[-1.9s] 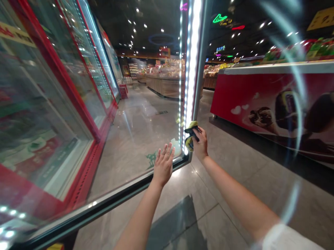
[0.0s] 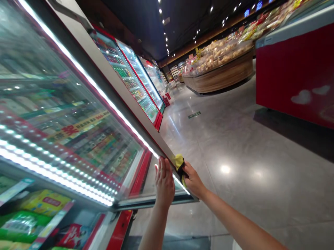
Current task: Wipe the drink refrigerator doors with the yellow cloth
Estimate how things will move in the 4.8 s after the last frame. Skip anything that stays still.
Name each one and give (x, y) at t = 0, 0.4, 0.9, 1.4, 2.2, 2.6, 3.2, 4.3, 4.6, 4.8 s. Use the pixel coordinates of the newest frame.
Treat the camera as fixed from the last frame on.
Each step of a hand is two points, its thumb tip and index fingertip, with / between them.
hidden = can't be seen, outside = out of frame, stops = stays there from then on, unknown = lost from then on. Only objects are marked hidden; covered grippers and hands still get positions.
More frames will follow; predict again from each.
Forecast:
yellow and black cloth: (180, 167) (169, 150) (161, 135) (152, 125) (84, 49) (60, 36) (61, 44) (170, 168) (175, 173) (194, 197)
red-framed glass refrigerator door: (60, 94) (16, 78) outside outside hidden hidden hidden outside (43, 122) (61, 127)
left hand: (170, 173)/(167, 160) (165, 173)/(166, 158) (159, 154)/(153, 142) (148, 139)/(137, 124) (116, 116)/(90, 91) (100, 106)/(68, 73) (97, 105)/(65, 70) (124, 138)/(110, 113) (162, 170)/(143, 151) (162, 172)/(144, 155)
right hand: (182, 175)/(172, 164) (171, 158)/(162, 149) (162, 145)/(155, 137) (151, 131)/(145, 125) (83, 58)/(76, 57) (59, 47)/(49, 45) (48, 47)/(40, 40) (169, 180)/(162, 169) (174, 183)/(167, 173) (192, 202)/(190, 188)

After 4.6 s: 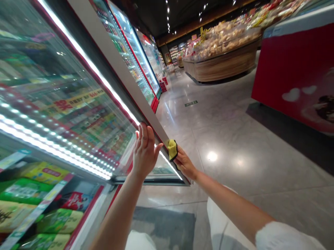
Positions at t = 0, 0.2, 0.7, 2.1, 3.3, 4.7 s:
yellow and black cloth: (173, 150) (186, 172) (163, 135) (124, 73) outside hidden
red-framed glass refrigerator door: (52, 83) (65, 91) outside outside outside hidden
left hand: (163, 145)/(148, 126) (163, 148)/(149, 130) (147, 137)/(135, 118) (147, 121)/(117, 101) (22, 19)/outside unknown
right hand: (172, 158)/(165, 150) (184, 175)/(183, 165) (162, 144)/(157, 132) (114, 70)/(111, 73) outside unknown

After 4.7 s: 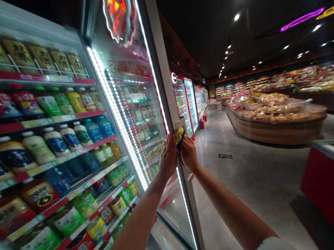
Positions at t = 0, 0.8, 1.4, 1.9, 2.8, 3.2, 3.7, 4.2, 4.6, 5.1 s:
yellow and black cloth: (180, 137) (128, 117) (81, 167) outside outside outside outside outside outside outside
red-framed glass refrigerator door: (146, 128) (131, 156) (109, 178) (90, 188) (77, 171) (80, 169) (58, 163) stops
left hand: (176, 150)/(174, 137) (136, 175)/(121, 161) (93, 204)/(13, 201) (25, 232)/outside outside outside outside outside outside outside
right hand: (180, 143)/(173, 143) (130, 129)/(120, 126) (81, 163)/(57, 171) outside outside outside outside outside outside outside

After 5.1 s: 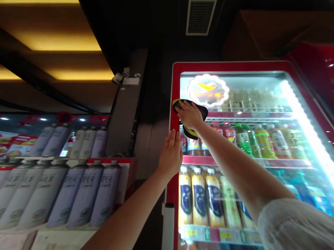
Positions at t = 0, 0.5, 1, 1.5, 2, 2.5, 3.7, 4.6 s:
yellow and black cloth: (190, 117) (195, 111) (211, 117) (225, 119) (236, 120) (246, 120) (278, 115) (280, 114)
left hand: (179, 147)/(179, 133) (182, 140)/(181, 127) (185, 138)/(186, 125) (203, 133)/(203, 122) (211, 125)/(209, 114) (220, 119)/(219, 108) (226, 119)/(225, 110) (252, 120)/(250, 110)
right hand: (179, 116)/(175, 109) (185, 108)/(180, 103) (200, 113)/(193, 106) (214, 115)/(208, 107) (224, 116)/(217, 107) (235, 116)/(226, 107) (262, 110)/(254, 102) (272, 107)/(261, 98)

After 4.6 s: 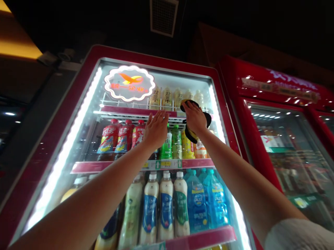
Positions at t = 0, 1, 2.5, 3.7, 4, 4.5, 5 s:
yellow and black cloth: (196, 121) (215, 119) (238, 152) (229, 135) (221, 144) (203, 143) (190, 141)
left hand: (164, 126)/(168, 115) (191, 126)/(193, 115) (205, 137)/(208, 125) (192, 142)/(192, 129) (188, 141)/(190, 130) (173, 142)/(177, 130) (158, 143)/(162, 130)
right hand: (188, 114)/(183, 104) (209, 112)/(204, 103) (227, 142)/(224, 132) (218, 125)/(214, 117) (209, 139)/(201, 132) (192, 136)/(185, 128) (179, 134)/(173, 125)

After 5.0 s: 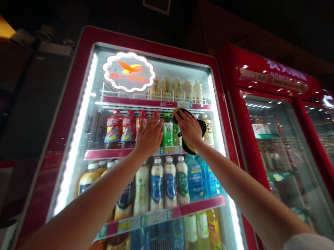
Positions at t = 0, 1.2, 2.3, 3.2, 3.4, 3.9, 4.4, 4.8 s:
yellow and black cloth: (190, 130) (182, 133) (163, 138) (157, 129) (141, 138) (133, 138) (121, 138) (120, 134)
left hand: (162, 132)/(165, 120) (149, 135)/(150, 122) (133, 136)/(132, 120) (128, 141)/(129, 124) (110, 144)/(109, 124) (97, 148)/(91, 126) (96, 152)/(94, 128) (90, 154)/(86, 130)
right hand: (180, 123)/(175, 115) (171, 129)/(163, 121) (152, 135)/(143, 127) (146, 119)/(142, 111) (129, 132)/(123, 124) (119, 133)/(115, 123) (107, 129)/(106, 119) (107, 124)/(106, 112)

